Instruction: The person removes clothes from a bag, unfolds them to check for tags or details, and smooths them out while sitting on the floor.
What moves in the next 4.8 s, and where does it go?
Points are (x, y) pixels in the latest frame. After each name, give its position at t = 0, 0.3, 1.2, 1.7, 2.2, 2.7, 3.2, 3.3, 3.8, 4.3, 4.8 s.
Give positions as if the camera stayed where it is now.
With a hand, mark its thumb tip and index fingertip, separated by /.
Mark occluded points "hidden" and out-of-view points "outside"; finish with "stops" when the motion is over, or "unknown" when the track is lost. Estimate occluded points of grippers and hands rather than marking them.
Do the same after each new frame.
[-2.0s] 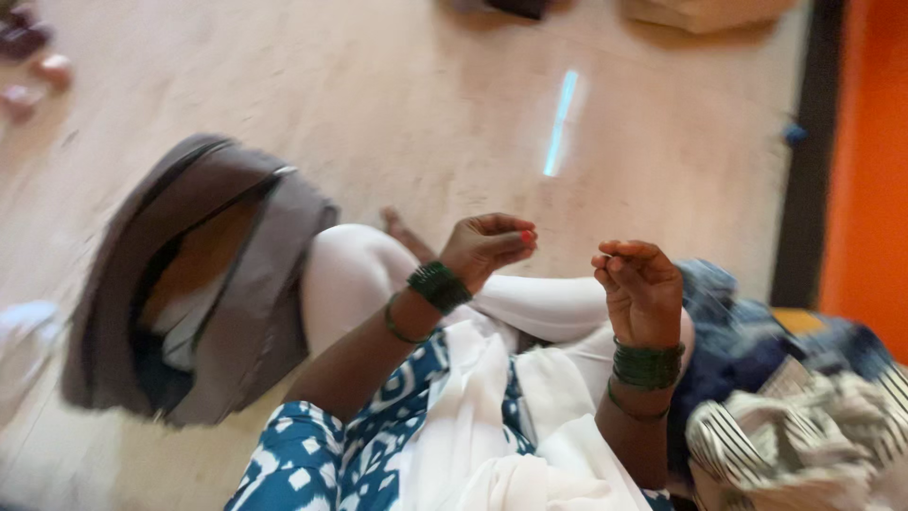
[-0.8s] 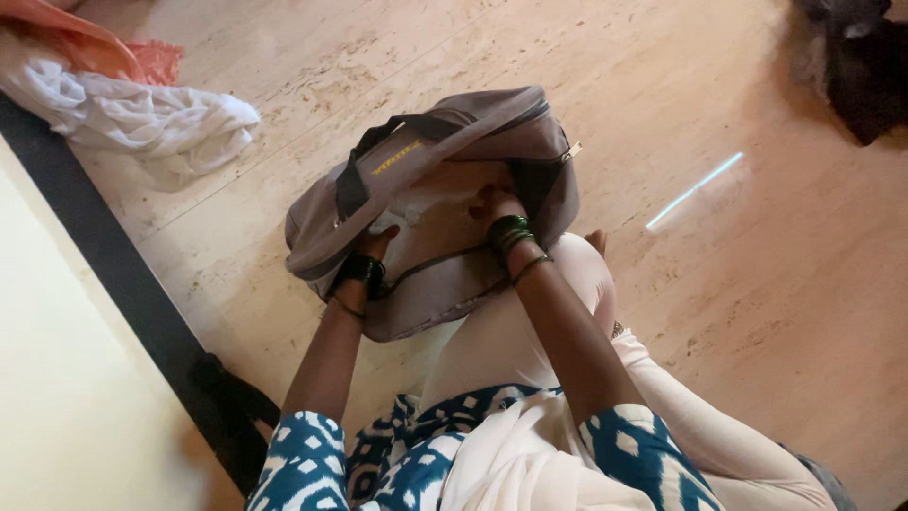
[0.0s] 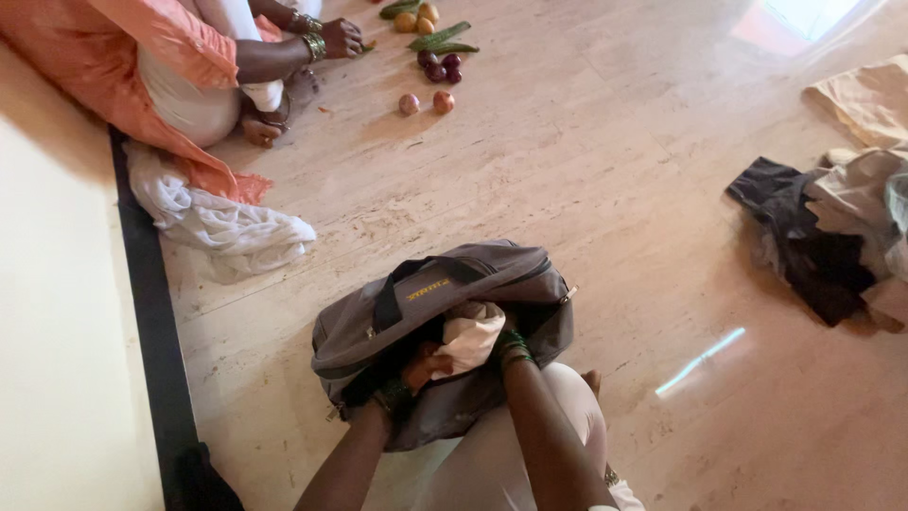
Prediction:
cream shirt: (468, 338) (462, 333) (834, 418) outside (709, 424) (703, 431) (713, 438) (714, 438) (715, 442) (719, 449) (720, 449)
left hand: (452, 360)/(448, 356) (452, 353)/(458, 335) (741, 311)/(722, 293) (900, 362)/outside (667, 431)/(662, 414) (665, 424)/(654, 423) (661, 454)/(652, 442) (660, 451)/(650, 438) (659, 467)/(665, 463) (679, 470)/(669, 470) (680, 471)/(676, 472)
right hand: (468, 317)/(477, 308) (473, 327)/(476, 320) outside outside (680, 478)/(704, 466) (692, 500)/(705, 488) (698, 508)/(716, 494) (699, 501)/(715, 490) (685, 489)/(689, 476) (702, 488)/(703, 485) (707, 489)/(711, 489)

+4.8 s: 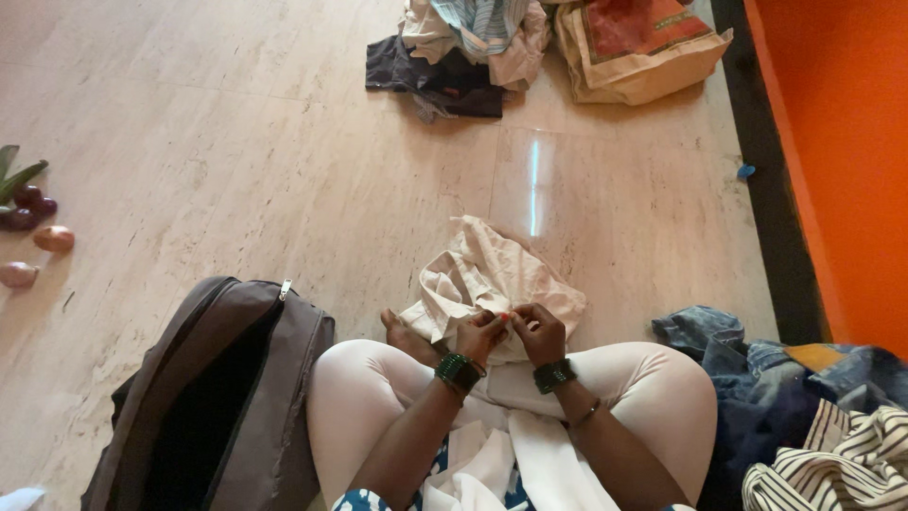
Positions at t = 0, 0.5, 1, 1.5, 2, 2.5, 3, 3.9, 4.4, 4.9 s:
left hand: (501, 317)/(500, 321) (487, 303)/(488, 304) (519, 321)/(513, 318) (498, 314)/(497, 311) (505, 319)/(503, 321) (485, 305)/(480, 300) (524, 328)/(512, 318) (458, 292)/(453, 287) (492, 317)/(484, 298) (499, 327)/(482, 303)

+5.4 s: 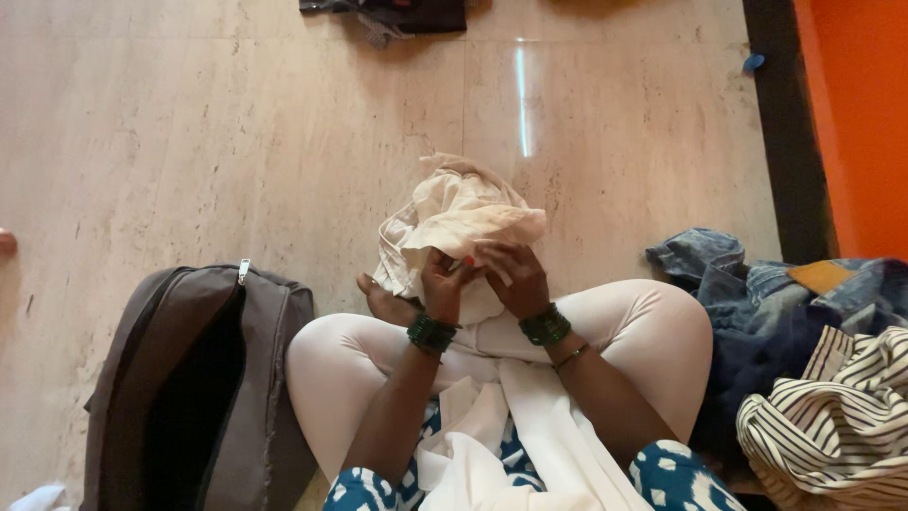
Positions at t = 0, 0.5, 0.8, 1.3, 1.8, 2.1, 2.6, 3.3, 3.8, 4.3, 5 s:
cream shirt: (460, 230) (459, 218) (481, 184) (481, 239) (476, 241) (475, 242) (473, 247) (474, 248) (477, 250) (472, 249) (469, 245)
left hand: (470, 261)/(461, 245) (448, 218)/(433, 182) (416, 155)/(424, 119) (387, 162)/(375, 148) (421, 207)/(413, 186) (461, 252)/(471, 256) (466, 259)/(465, 255) (477, 266)/(483, 260) (482, 269)/(476, 267) (485, 275)/(482, 272) (454, 254)/(450, 247)
right hand: (486, 267)/(483, 253) (508, 234)/(510, 227) (541, 214)/(538, 206) (481, 303)/(478, 288) (495, 244)/(497, 237) (507, 245)/(508, 241) (483, 261)/(489, 254) (490, 267)/(491, 259) (490, 268)/(494, 266) (494, 269)/(499, 266) (477, 269)/(483, 243)

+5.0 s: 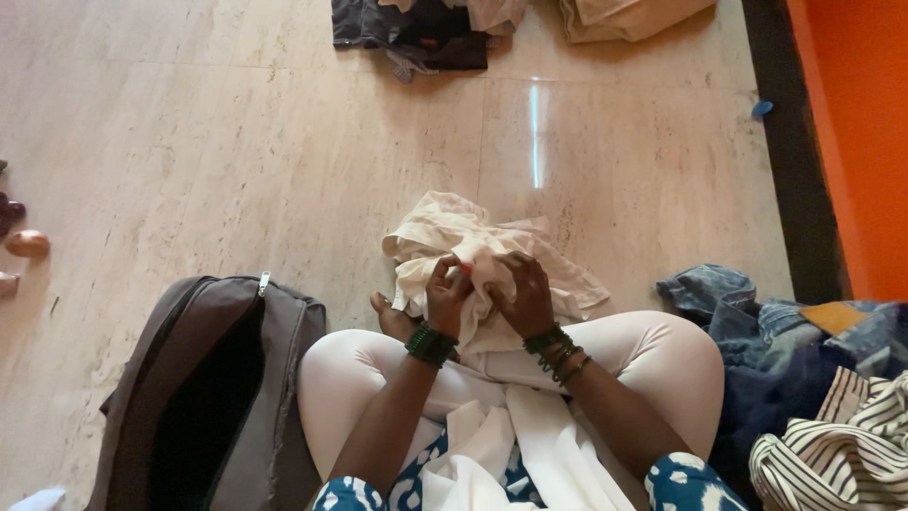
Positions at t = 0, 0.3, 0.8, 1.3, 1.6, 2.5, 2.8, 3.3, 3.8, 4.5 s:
cream shirt: (482, 263) (483, 266) (486, 267) (481, 264) (486, 266) (486, 259) (488, 259) (488, 259) (478, 265) (538, 272)
left hand: (467, 271)/(463, 264) (479, 280)/(463, 255) (439, 261)/(430, 251) (491, 289)/(476, 275) (483, 285)/(477, 278) (485, 289)/(487, 282) (482, 286)/(480, 278) (440, 267)/(446, 258) (532, 344)/(537, 333) (480, 290)/(435, 273)
right hand: (489, 286)/(496, 260) (507, 273)/(508, 267) (545, 249)/(539, 248) (533, 261)/(533, 257) (527, 260)/(526, 254) (499, 281)/(502, 280) (496, 286)/(497, 278) (491, 286)/(495, 269) (532, 255)/(542, 242) (613, 264)/(619, 269)

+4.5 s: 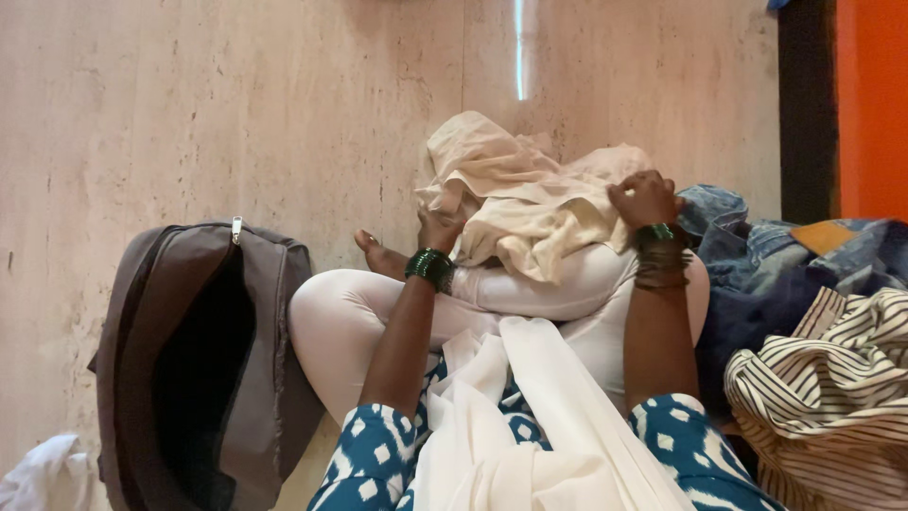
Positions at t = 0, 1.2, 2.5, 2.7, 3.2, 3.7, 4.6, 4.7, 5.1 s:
cream shirt: (528, 196) outside outside stops
black-and-white striped shirt: (823, 390) (823, 390) (864, 431) (865, 416) outside (726, 231) (464, 171) (456, 167) (497, 175)
left hand: (468, 217)/(419, 201) (804, 397)/(869, 294) (835, 413)/(886, 405) (850, 414)/(894, 422) outside (553, 122)/(556, 125) (312, 173)/(338, 136) (295, 180)/(313, 142) (371, 157)/(365, 153)
right hand: (609, 181)/(615, 185) (754, 372)/(802, 327) outside (831, 443)/outside outside (571, 231)/(592, 186) (585, 204)/(578, 191) (650, 165)/(639, 156) (696, 210)/(705, 191)

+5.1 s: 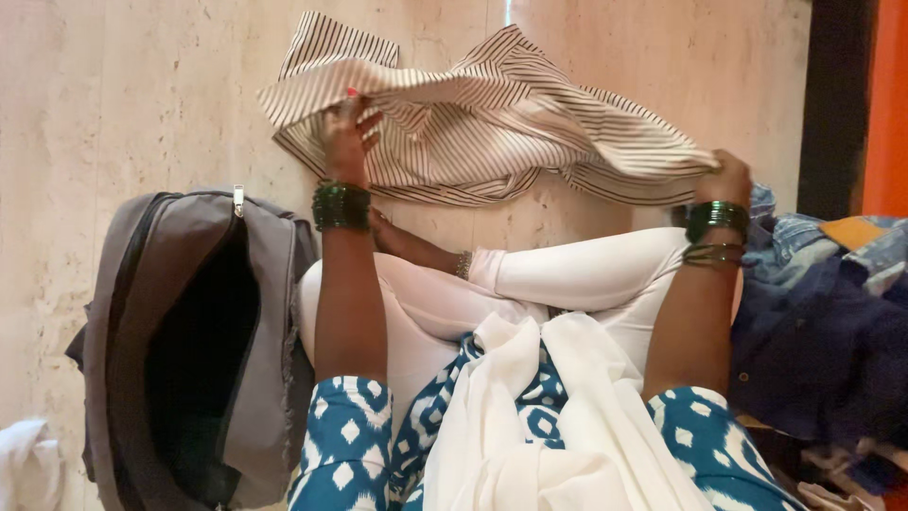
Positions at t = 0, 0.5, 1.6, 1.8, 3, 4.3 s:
black-and-white striped shirt: (482, 125) (462, 125) (494, 131) (492, 144) (486, 145) (479, 146)
left hand: (346, 97)/(341, 94) (294, 123)/(265, 120) (468, 167)/(457, 135) (494, 199)/(490, 179) (427, 149)/(429, 136) (468, 176)/(468, 173)
right hand: (682, 172)/(693, 153) (549, 149)/(550, 131) (539, 145)/(533, 135) (516, 156)/(506, 154) (526, 160)/(539, 144) (494, 167)/(500, 159)

